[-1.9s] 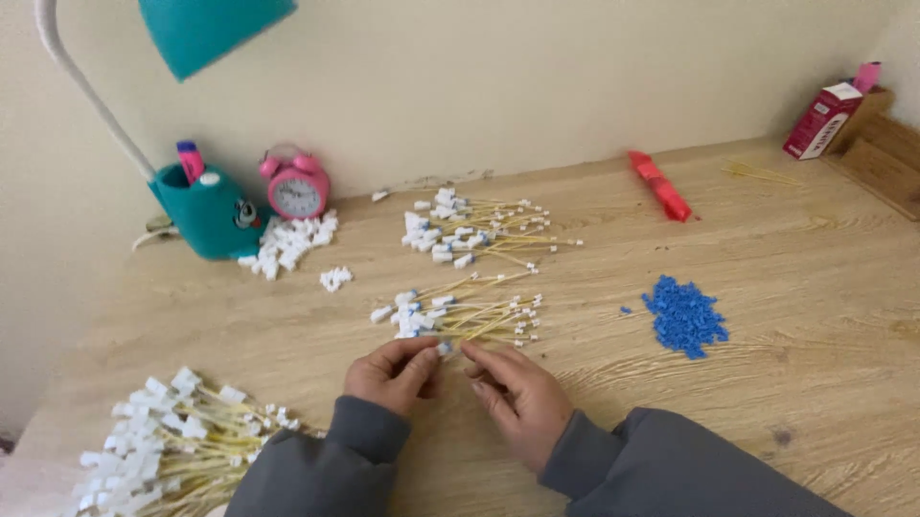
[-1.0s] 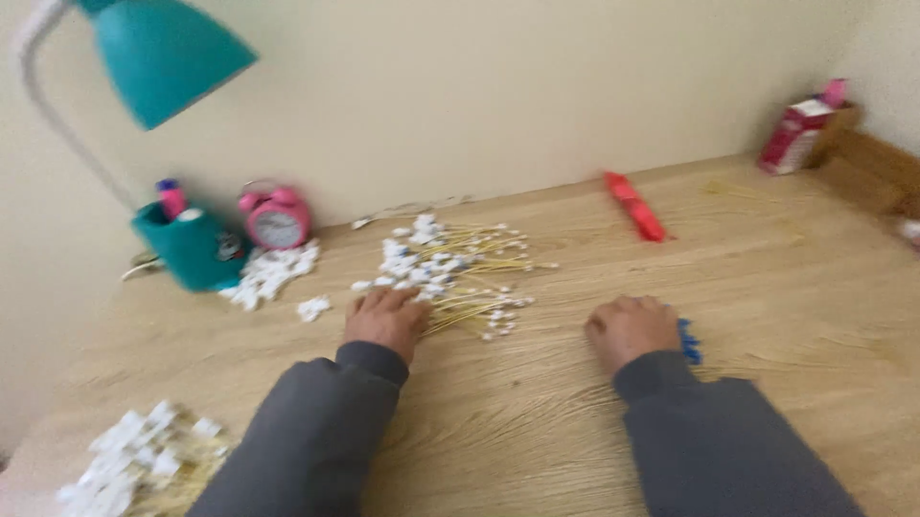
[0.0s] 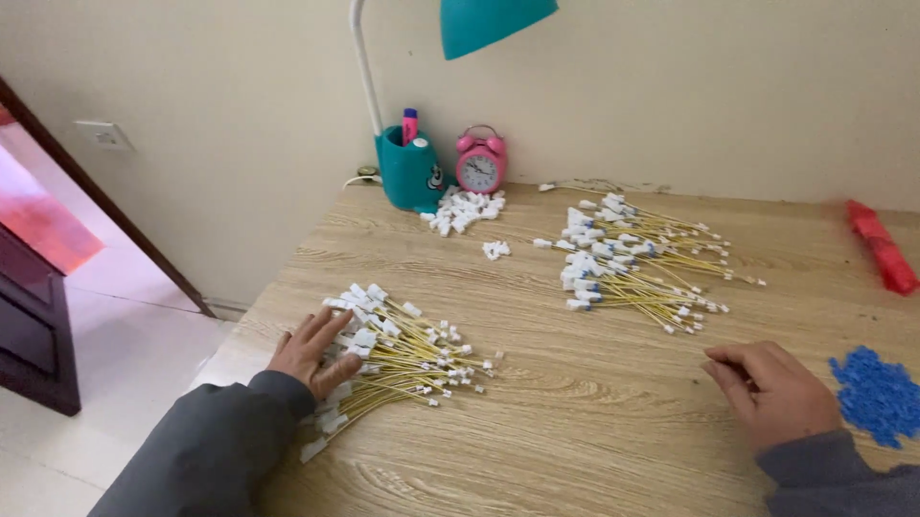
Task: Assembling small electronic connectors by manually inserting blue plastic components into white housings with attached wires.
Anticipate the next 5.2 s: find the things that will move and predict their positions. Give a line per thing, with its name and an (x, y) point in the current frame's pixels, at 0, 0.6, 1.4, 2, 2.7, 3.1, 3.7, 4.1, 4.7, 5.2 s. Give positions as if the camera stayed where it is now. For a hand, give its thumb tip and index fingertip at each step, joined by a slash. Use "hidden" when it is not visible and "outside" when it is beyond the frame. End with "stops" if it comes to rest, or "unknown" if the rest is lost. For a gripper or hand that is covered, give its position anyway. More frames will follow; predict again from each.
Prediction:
bunch of yellow wires with blue-and-white connectors: (627, 290) (627, 290) (623, 242) hidden hidden hidden hidden hidden hidden hidden
large bundle of yellow wires with white connectors: (385, 356) (470, 379) (507, 382) (502, 383) (416, 351) (391, 357) stops
small bunch of yellow wires with white connectors: hidden hidden hidden (506, 329) (620, 323) (607, 345) (603, 329) stops
yellow wire with white connector: hidden hidden hidden hidden (642, 450) (642, 450) (644, 431) (612, 347) (611, 355) (611, 355)
left hand: (354, 360)/(351, 311) (436, 348)/(411, 287) (486, 349)/(482, 300) (534, 499)/(540, 396) (412, 396)/(417, 341) (570, 454)/(579, 400) (621, 420)/(630, 412) (578, 345)/(600, 333) (589, 360)/(605, 345) (577, 350)/(594, 343)
right hand: (714, 368)/(712, 356) (636, 346)/(632, 344) (631, 266)/(628, 267) (534, 356)/(537, 353) (667, 358)/(668, 354) (658, 376)/(655, 366) (710, 350)/(700, 334) (643, 355)/(639, 341) (625, 361)/(619, 347) (621, 377)/(612, 346)

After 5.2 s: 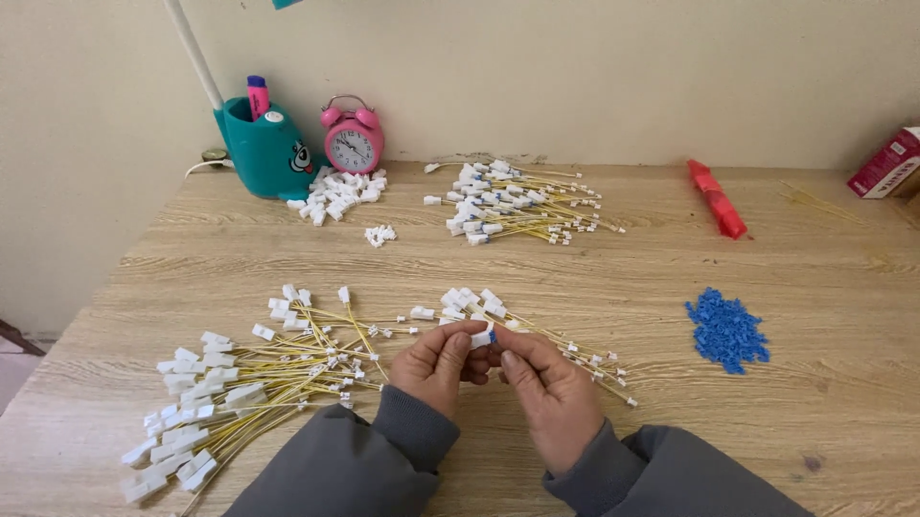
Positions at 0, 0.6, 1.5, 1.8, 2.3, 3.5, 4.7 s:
yellow wire with white connector: (499, 337) (497, 328) (569, 250) stops
yellow wire with white connector: hidden hidden (509, 361) (513, 354) (517, 353) (510, 338) (511, 331)
left hand: (465, 339)/(482, 328) (469, 326)/(486, 317) (462, 362)/(459, 347) (463, 350)/(473, 327) (480, 357)/(480, 336) (485, 360)/(490, 335) (474, 347)/(481, 325)
right hand: (508, 362)/(498, 329) (506, 339)/(493, 318) (700, 291)/(695, 282) (693, 294)/(698, 294) (674, 278)/(672, 275) (521, 348)/(507, 327) (516, 346)/(501, 315)

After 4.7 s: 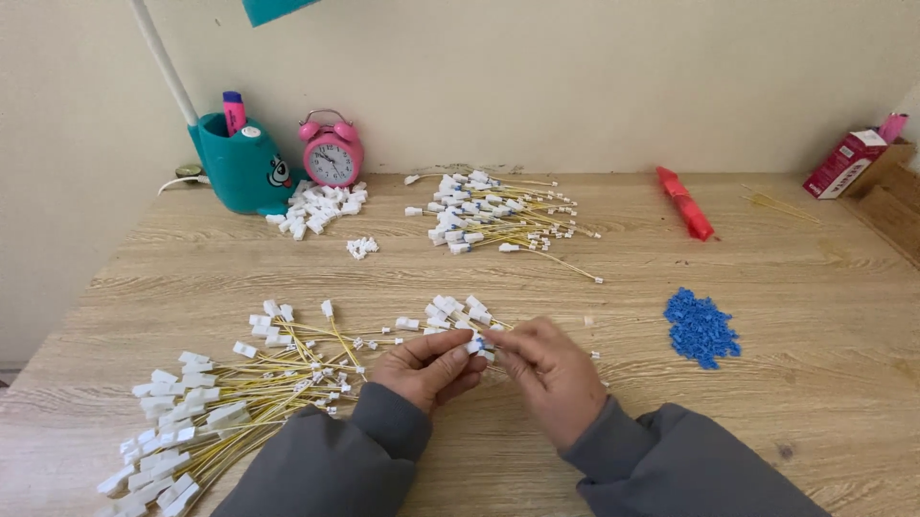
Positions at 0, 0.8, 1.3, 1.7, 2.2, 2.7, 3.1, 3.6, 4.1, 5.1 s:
yellow wire with white connector: (496, 340) (530, 243) (533, 255) stops
yellow wire with white connector: hidden (507, 376) (498, 369) (485, 361) (495, 368) (486, 344) (490, 344) (492, 344) (502, 333) (482, 350)
left hand: (461, 358)/(466, 336) (421, 334)/(419, 309) (435, 351)/(438, 322) (459, 368)/(463, 340) (465, 368)/(462, 352) (432, 343)/(435, 330) (436, 345)/(438, 332) (436, 348)/(439, 333) (446, 350)/(444, 342) (454, 358)/(463, 343)
right hand: (503, 355)/(487, 325) (526, 252)/(519, 236) (499, 375)/(510, 365) (487, 362)/(495, 362) (542, 326)/(528, 330) (697, 356)/(686, 345) (696, 350)/(679, 341) (672, 345)/(672, 342) (650, 352)/(648, 342) (474, 358)/(478, 353)

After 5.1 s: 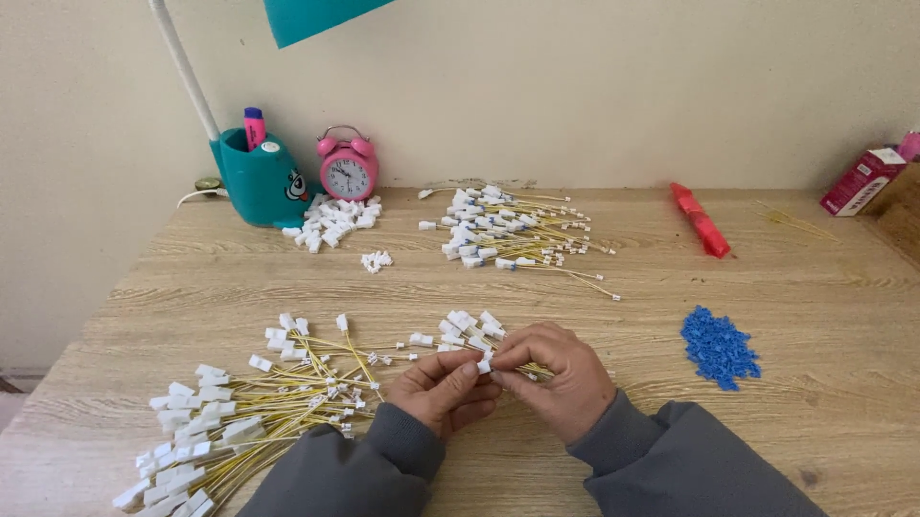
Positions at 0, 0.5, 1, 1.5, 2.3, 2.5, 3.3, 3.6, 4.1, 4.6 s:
yellow wire with white connector: (499, 365) (504, 366) (498, 362) (486, 357) (494, 359) (493, 358) (487, 362) (488, 349) (561, 273) (561, 273)
yellow wire with white connector: hidden hidden hidden hidden hidden hidden hidden hidden (527, 406) (486, 410)
small blue plastic insert: hidden (495, 367) (487, 361) (487, 360) (488, 359) (484, 357) (474, 360) (480, 349) hidden hidden
left hand: (470, 372)/(478, 357) (475, 376)/(479, 363) (465, 370)/(472, 354) (458, 371)/(464, 353) (466, 373)/(470, 355) (461, 370)/(465, 354) (466, 373)/(470, 357) (462, 361)/(462, 333) (453, 371)/(465, 353) (473, 391)/(468, 367)
right hand: (492, 374)/(497, 369) (500, 374)/(495, 347) (502, 375)/(488, 350) (493, 385)/(477, 348) (497, 382)/(491, 346) (498, 382)/(486, 347) (496, 394)/(479, 353) (508, 362)/(479, 339) (519, 332)/(515, 320) (497, 404)/(518, 398)

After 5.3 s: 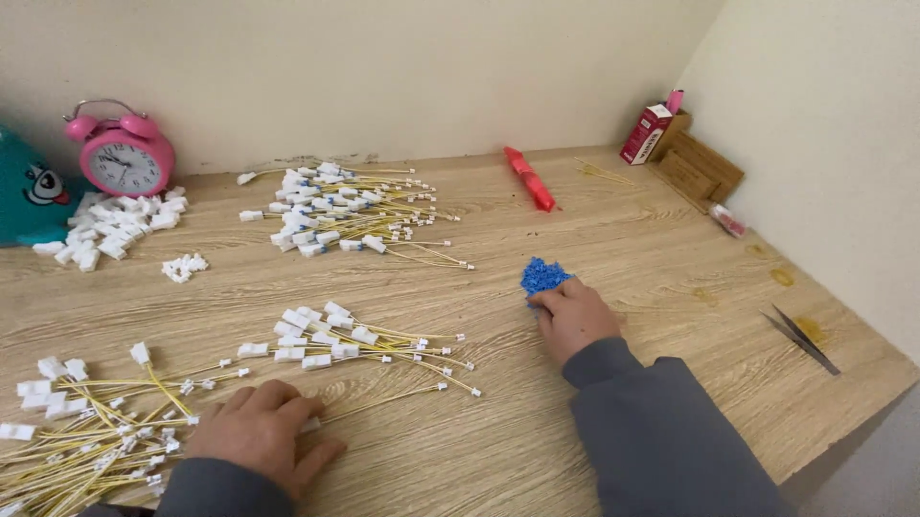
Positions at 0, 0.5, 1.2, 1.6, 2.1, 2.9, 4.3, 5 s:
yellow wire with white connector: (374, 405) (367, 380) (386, 337) (363, 362) (368, 374) (357, 366) (405, 257) (405, 257)
small blue plastic insert: hidden hidden (472, 306) (348, 373) (341, 372) (331, 370) hidden hidden
left hand: (342, 447)/(316, 413) (325, 405)/(314, 396) (314, 382)/(324, 356) (327, 390)/(335, 362) (331, 395)/(339, 378) (317, 383)/(325, 366) (292, 368)/(292, 339) (311, 369)/(305, 340)
right hand: (541, 310)/(531, 301) (527, 309)/(522, 304) (473, 313)/(473, 303) (350, 381)/(340, 358) (364, 384)/(346, 359) (352, 387)/(334, 363) (367, 349)/(378, 340) (360, 350)/(340, 332)

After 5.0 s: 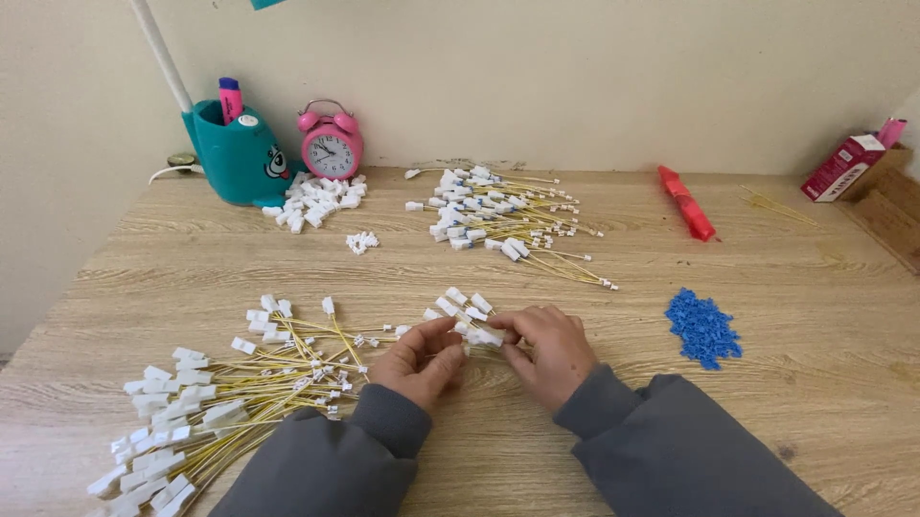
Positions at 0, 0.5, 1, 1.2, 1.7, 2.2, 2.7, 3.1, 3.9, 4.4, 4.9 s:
yellow wire with white connector: (496, 342) (485, 357) (486, 334) (487, 346) (487, 347) (493, 347) (497, 346) (484, 339) (505, 327) (504, 327) (487, 345)
left hand: (458, 352)/(454, 325) (450, 351)/(450, 349) (432, 336)/(426, 339) (443, 347)/(440, 327) (443, 348)/(442, 334) (447, 350)/(443, 340) (449, 349)/(453, 333) (451, 350)/(453, 334) (464, 364)/(462, 348) (449, 358)/(451, 344) (451, 359)/(453, 345)
right hand: (505, 344)/(490, 324) (535, 332)/(518, 319) (705, 342)/(674, 340) (707, 330)/(680, 329) (687, 329)/(671, 327) (656, 322)/(653, 321) (549, 338)/(535, 332) (498, 337)/(483, 326) (495, 346)/(486, 326) (488, 354)/(478, 333) (490, 359)/(477, 340)

